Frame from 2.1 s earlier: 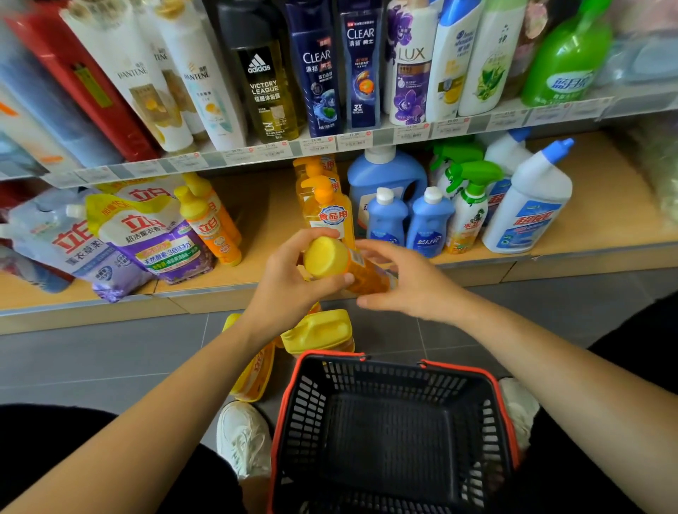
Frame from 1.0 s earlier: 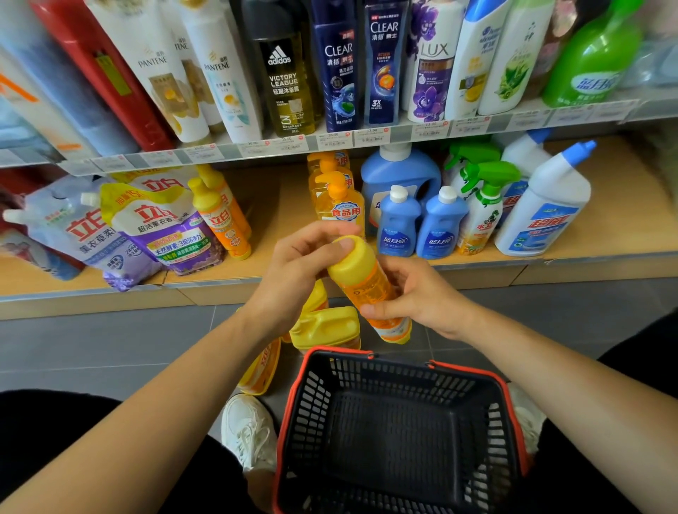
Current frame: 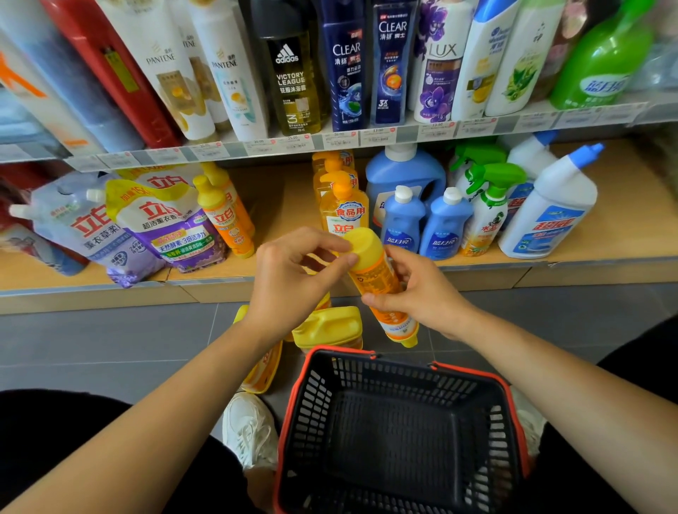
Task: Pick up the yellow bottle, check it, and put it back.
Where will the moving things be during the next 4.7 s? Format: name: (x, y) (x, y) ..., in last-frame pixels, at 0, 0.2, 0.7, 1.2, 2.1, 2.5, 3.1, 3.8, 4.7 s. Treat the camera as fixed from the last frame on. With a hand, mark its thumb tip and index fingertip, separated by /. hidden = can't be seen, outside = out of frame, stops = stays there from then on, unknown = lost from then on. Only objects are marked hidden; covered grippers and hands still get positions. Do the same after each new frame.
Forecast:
yellow dish soap bottle with orange label: (380, 286) (380, 278) (350, 258) (225, 285) (278, 359) stops
yellow dish soap bottle with orange label: (225, 218) (225, 218) (225, 218) (225, 218) (225, 218) (225, 218) (227, 212) (251, 219) (375, 269)
left hand: (351, 253)/(346, 245) (340, 257)/(338, 235) (321, 308)/(314, 275) (230, 271)/(219, 261) (288, 367)/(282, 336) (271, 289)/(265, 278) (238, 207)/(207, 186) (261, 205)/(247, 178) (349, 211)/(355, 187)
right hand: (362, 295)/(362, 251) (365, 285)/(367, 248) (369, 242)/(368, 234) (325, 325)/(320, 302) (337, 323)/(335, 308) (326, 240)/(341, 214) (341, 231)/(339, 210) (337, 246)/(334, 196) (363, 283)/(359, 258)

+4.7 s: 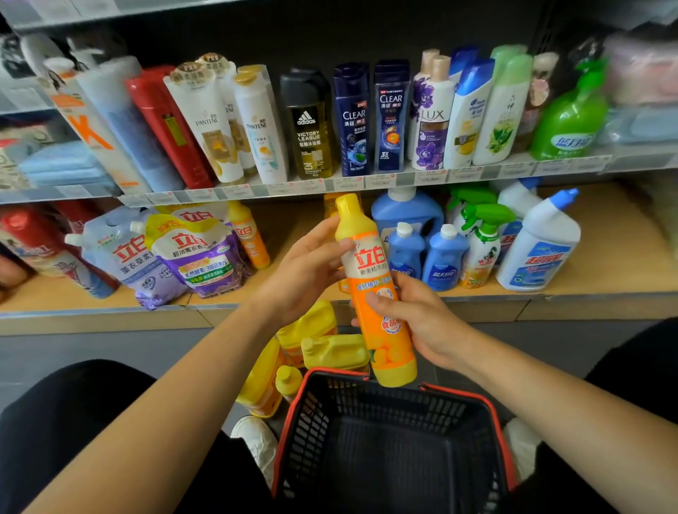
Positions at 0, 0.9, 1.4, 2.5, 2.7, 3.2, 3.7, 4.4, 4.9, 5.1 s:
yellow dish soap bottle with orange label: (374, 291) (344, 267) (336, 253) (338, 250) (337, 257) (364, 293) (355, 310) (355, 318) (366, 315) (371, 327)
left hand: (352, 241)/(358, 222) (305, 234)/(310, 228) (308, 226)/(304, 222) (297, 224)/(299, 215) (308, 227)/(302, 213) (365, 272)/(363, 236) (354, 272)/(365, 229) (342, 249)/(357, 216) (342, 257)/(354, 219) (340, 251)/(352, 222)
right hand: (363, 301)/(361, 282) (370, 293)/(367, 280) (380, 278)/(377, 263) (389, 257)/(372, 280) (382, 269)/(371, 271) (354, 311)/(357, 262) (352, 332)/(343, 282) (357, 335)/(340, 289) (351, 315)/(344, 284) (366, 310)/(338, 294)

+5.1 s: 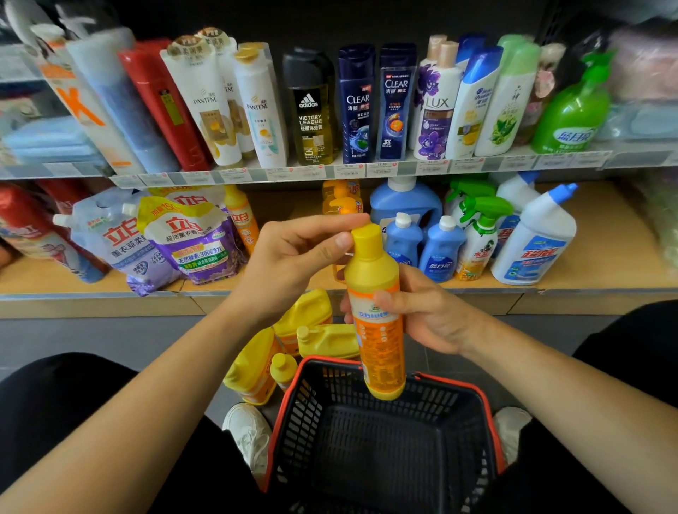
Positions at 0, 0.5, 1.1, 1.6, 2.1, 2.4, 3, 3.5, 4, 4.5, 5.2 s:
yellow dish soap bottle with orange label: (376, 312) (378, 306) (374, 287) (373, 293) (390, 301) (382, 296) (396, 243) (396, 260) (382, 270) (373, 256) (335, 267)
left hand: (345, 236)/(358, 207) (362, 264)/(362, 225) (355, 290)/(355, 274) (355, 293)/(349, 273) (365, 266)/(365, 234) (356, 244)/(355, 221) (329, 242)/(326, 220) (406, 296)/(403, 250) (390, 290)/(378, 243) (388, 287)/(375, 244) (346, 261)/(338, 241)
right hand: (372, 295)/(341, 280) (352, 303)/(348, 272) (349, 314)/(351, 263) (352, 321)/(347, 277) (354, 292)/(350, 264) (359, 299)/(350, 260) (404, 248)/(417, 210) (395, 261)/(396, 208) (402, 246)/(384, 233) (395, 258)/(383, 228) (379, 278)/(377, 245)

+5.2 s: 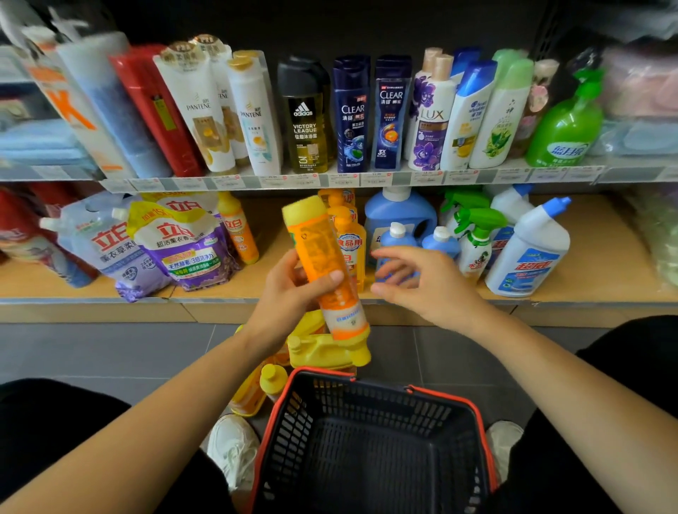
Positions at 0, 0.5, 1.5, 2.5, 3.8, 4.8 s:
yellow dish soap bottle with orange label: (327, 278) (311, 251) (343, 315) (343, 322) stops
yellow dish soap bottle with orange label: (237, 227) (237, 227) (237, 227) (258, 223) (342, 290) (370, 308)
left hand: (338, 273)/(330, 252) (303, 255)/(307, 249) (262, 263)/(244, 254) (272, 241)/(253, 224) (328, 327)/(331, 287) (355, 346)/(360, 307)
right hand: (371, 291)/(370, 256) (348, 300)/(354, 265) (340, 314)/(343, 305) (337, 246)/(353, 222) (381, 253)/(379, 241) (380, 262)/(387, 262)

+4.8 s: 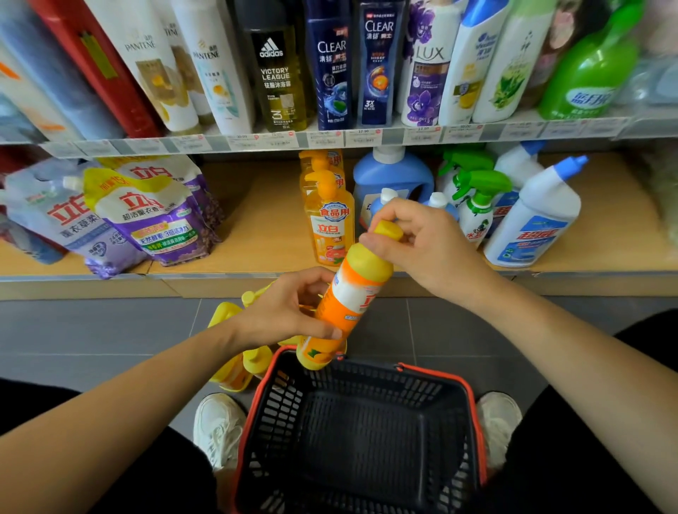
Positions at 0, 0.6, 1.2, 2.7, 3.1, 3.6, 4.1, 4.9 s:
yellow dish soap bottle with orange label: (349, 295) (350, 297) (351, 270) (380, 224) (381, 225) (387, 216) (350, 212) (324, 205)
left hand: (337, 331)/(343, 288) (336, 334)/(350, 290) (346, 307)/(345, 261) (370, 272)/(355, 212) (366, 269)/(354, 208) (371, 265)/(365, 203) (362, 239)/(352, 201) (285, 194)/(288, 190)
right hand: (363, 238)/(372, 238) (379, 253)/(373, 236) (386, 207)/(377, 196) (444, 207)/(439, 170) (448, 217)/(457, 173) (446, 184)/(447, 157) (395, 256)/(392, 226) (363, 260)/(380, 229)

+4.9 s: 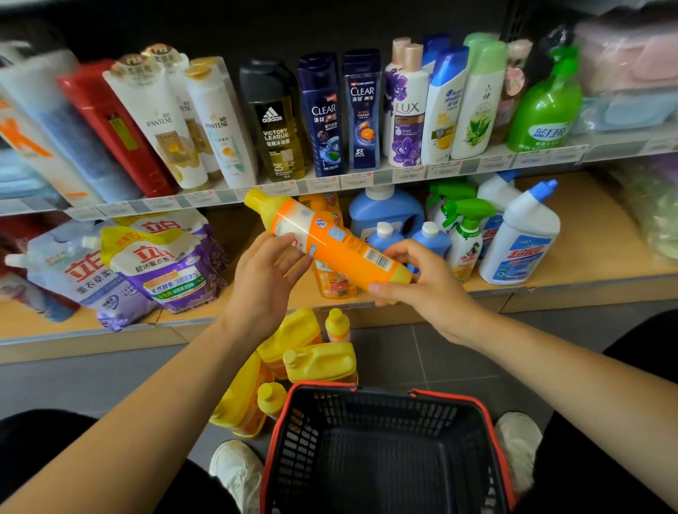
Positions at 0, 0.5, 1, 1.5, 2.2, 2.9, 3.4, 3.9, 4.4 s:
yellow dish soap bottle with orange label: (329, 243) (318, 246) (319, 246) (312, 248) (322, 252) (372, 295) (365, 296) (355, 294) (335, 279)
left hand: (293, 236)/(295, 232) (285, 224)/(282, 223) (287, 232)/(278, 217) (279, 232)/(270, 199) (283, 239)/(280, 233) (379, 334)/(369, 285) (373, 327)/(359, 278) (367, 318)/(351, 270) (349, 301)/(329, 261)
right hand: (369, 289)/(381, 260) (372, 282)/(376, 248) (371, 281)/(362, 265) (365, 286)/(345, 293) (360, 294)/(371, 265) (355, 292)/(378, 250) (355, 294)/(360, 264) (372, 267)/(357, 253) (366, 299)/(356, 270)

